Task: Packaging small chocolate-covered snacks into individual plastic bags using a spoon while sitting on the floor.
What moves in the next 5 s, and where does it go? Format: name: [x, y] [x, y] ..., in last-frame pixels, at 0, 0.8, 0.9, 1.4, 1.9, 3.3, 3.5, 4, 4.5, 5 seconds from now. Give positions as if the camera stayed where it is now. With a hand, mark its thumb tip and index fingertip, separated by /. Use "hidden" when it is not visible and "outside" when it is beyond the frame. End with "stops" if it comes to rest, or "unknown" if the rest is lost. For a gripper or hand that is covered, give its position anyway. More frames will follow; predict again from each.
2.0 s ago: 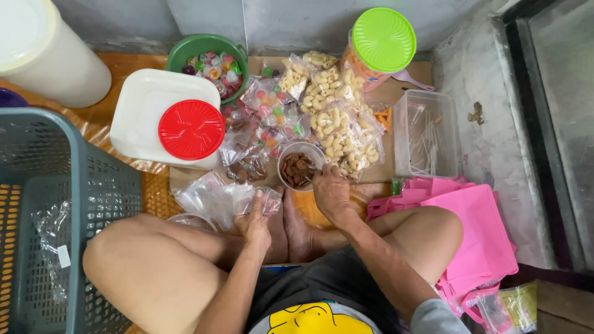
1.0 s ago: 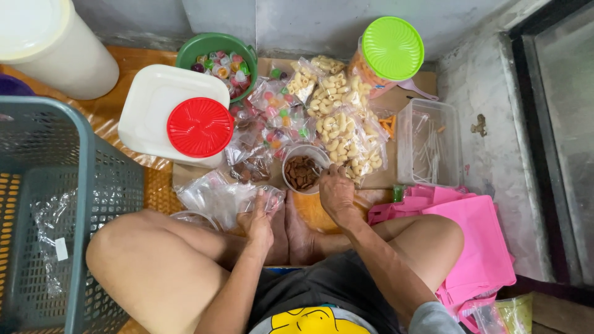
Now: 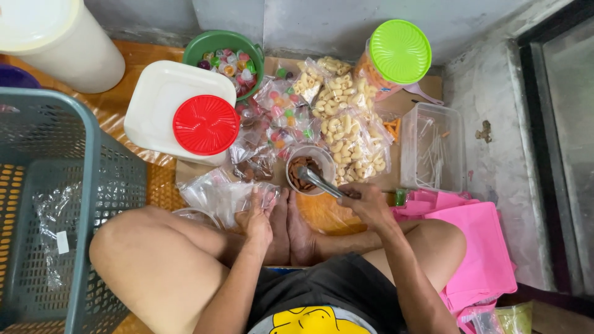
metal tongs: [323, 184] [311, 206] [322, 193] [312, 182] [325, 183] [319, 183] [315, 179] [332, 199] [302, 208] [323, 182]
left hand: [257, 187]/[256, 194] [258, 189]/[257, 193] [258, 189]/[257, 192] [261, 187]/[260, 189] [258, 185]/[260, 188] [264, 186]/[260, 189] [263, 186]/[259, 189] [261, 185]/[262, 186] [273, 187]/[272, 187] [275, 192]/[275, 190]
right hand: [336, 200]/[339, 189] [326, 222]/[325, 205] [334, 211]/[335, 195] [317, 192]/[319, 185] [337, 192]/[341, 186] [326, 194]/[335, 184] [321, 194]/[328, 188] [348, 216]/[348, 205] [318, 222]/[316, 211] [316, 204]/[329, 176]

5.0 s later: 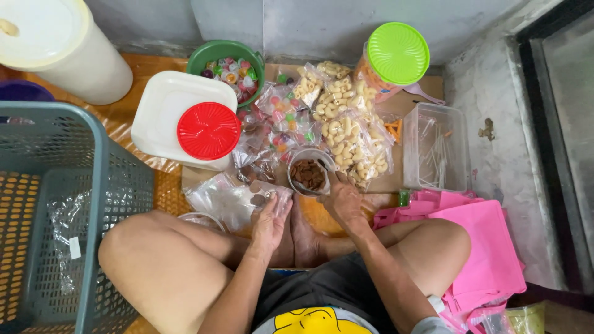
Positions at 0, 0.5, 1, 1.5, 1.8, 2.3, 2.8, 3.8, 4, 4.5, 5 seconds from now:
small clear plastic bag: [270, 199] [291, 199] [310, 209] [307, 209] [305, 210] [305, 210] [304, 210] [307, 212] [307, 211] [296, 209] [277, 133]
left hand: [276, 193]/[275, 191] [287, 198]/[286, 199] [315, 213]/[313, 205] [314, 208]/[308, 198] [310, 207]/[301, 196] [309, 209]/[301, 195] [306, 210]/[296, 193] [305, 211]/[298, 200] [300, 207]/[294, 198] [283, 196]/[273, 189] [242, 189]/[233, 189]
right hand: [316, 204]/[328, 176] [302, 209]/[308, 203] [321, 209]/[321, 202] [318, 205]/[318, 207] [316, 207]/[315, 209] [312, 209]/[310, 210] [313, 208]/[310, 209] [316, 211]/[316, 211] [320, 208]/[318, 209] [303, 207]/[304, 212] [280, 132]/[288, 130]

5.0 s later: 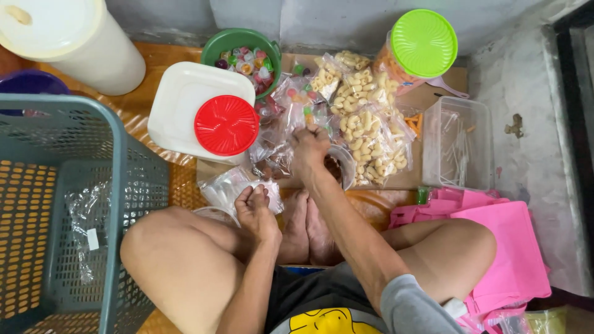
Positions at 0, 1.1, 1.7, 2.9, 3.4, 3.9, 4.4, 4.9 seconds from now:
small clear plastic bag: [295, 130] [278, 183] [274, 139] [271, 157] stops
small clear plastic bag: hidden hidden hidden [258, 196] [297, 202] [307, 206] [310, 205] [312, 204]
left hand: [259, 188]/[249, 188] [282, 183]/[259, 178] [252, 184]/[246, 188] [229, 187]/[232, 188] [302, 195]/[294, 192] [302, 199]/[298, 204] [314, 204]/[305, 203] [316, 203]/[309, 204]
right hand: [299, 129]/[307, 128] [291, 184]/[293, 187] [281, 128]/[285, 131] [273, 185]/[273, 186] [305, 201]/[312, 199] [311, 212]/[316, 200] [326, 204]/[326, 197] [320, 202]/[325, 194]

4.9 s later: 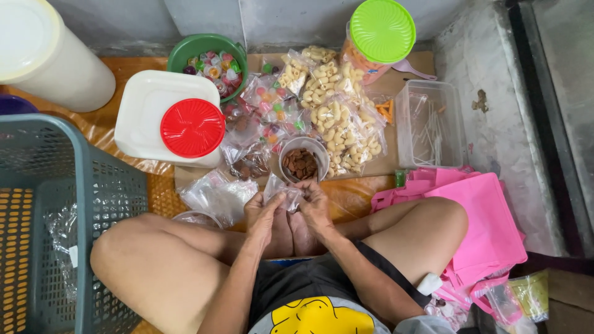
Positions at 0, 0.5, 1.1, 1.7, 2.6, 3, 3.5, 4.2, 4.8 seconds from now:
metal tongs: [316, 170] [314, 169] [307, 173] [318, 161] [291, 146] [302, 151] [321, 157] [304, 210] [312, 192]
small clear plastic bag: [282, 194] [266, 204] [267, 204] [266, 201] [263, 200] [263, 200] [261, 198] stops
left hand: [285, 193]/[279, 194] [253, 187]/[257, 184] [259, 185]/[262, 184] [256, 180]/[261, 180] [252, 182]/[257, 184] [250, 184]/[257, 184] [250, 182]/[252, 179] [264, 182]/[256, 176] [246, 184]/[248, 180]
right hand: [290, 191]/[294, 183] [296, 192]/[306, 173] [314, 182]/[320, 169] [328, 158]/[327, 152] [292, 152]/[295, 154] [302, 151]/[305, 154] [336, 159]/[338, 156] [318, 218]/[315, 206] [330, 205]/[327, 189]

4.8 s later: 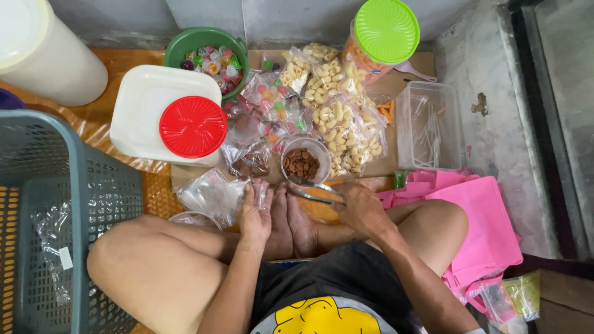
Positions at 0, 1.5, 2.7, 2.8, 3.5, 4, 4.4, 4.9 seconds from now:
metal tongs: [315, 192] [307, 211] [297, 206] [305, 199] [302, 165] [305, 165] [303, 166] [320, 175]
left hand: [249, 184]/[251, 180] [264, 180]/[265, 175] [266, 182]/[266, 176] [254, 182]/[253, 177] [256, 184]/[256, 179] [255, 184]/[255, 179] stops
right hand: [335, 206]/[332, 191] [322, 220]/[322, 210] [312, 215]/[311, 205] [320, 211]/[320, 196] [313, 176]/[314, 172] [316, 177]/[320, 171] [314, 176]/[315, 171] [338, 185]/[339, 179]

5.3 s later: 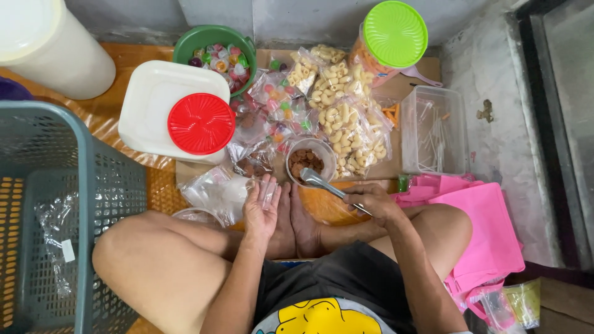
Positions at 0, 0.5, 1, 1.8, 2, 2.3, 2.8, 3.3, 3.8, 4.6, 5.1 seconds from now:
metal tongs: [328, 188] [301, 204] [325, 173] [337, 174] stops
small clear plastic bag: [265, 194] [265, 191] [270, 196] [294, 193] [311, 208] [311, 207] [312, 205] [310, 205] [305, 205] [313, 206] [310, 207]
left hand: [255, 182]/[258, 178] [269, 180]/[268, 174] [263, 184]/[264, 176] [273, 193]/[281, 190] [285, 201]/[303, 190] [310, 200]/[310, 197] [312, 201]/[307, 194] [310, 202]/[303, 189] [310, 202]/[298, 185] [301, 203]/[294, 192] [299, 202]/[296, 193]
right hand: [344, 198]/[343, 191] [316, 215]/[317, 207] [328, 193]/[338, 173] [315, 196]/[314, 194] [334, 191]/[336, 183] [324, 198]/[328, 186] [327, 196]/[331, 187] [322, 199]/[328, 192] [313, 203]/[322, 193] [326, 204]/[335, 190] [324, 205]/[331, 197]

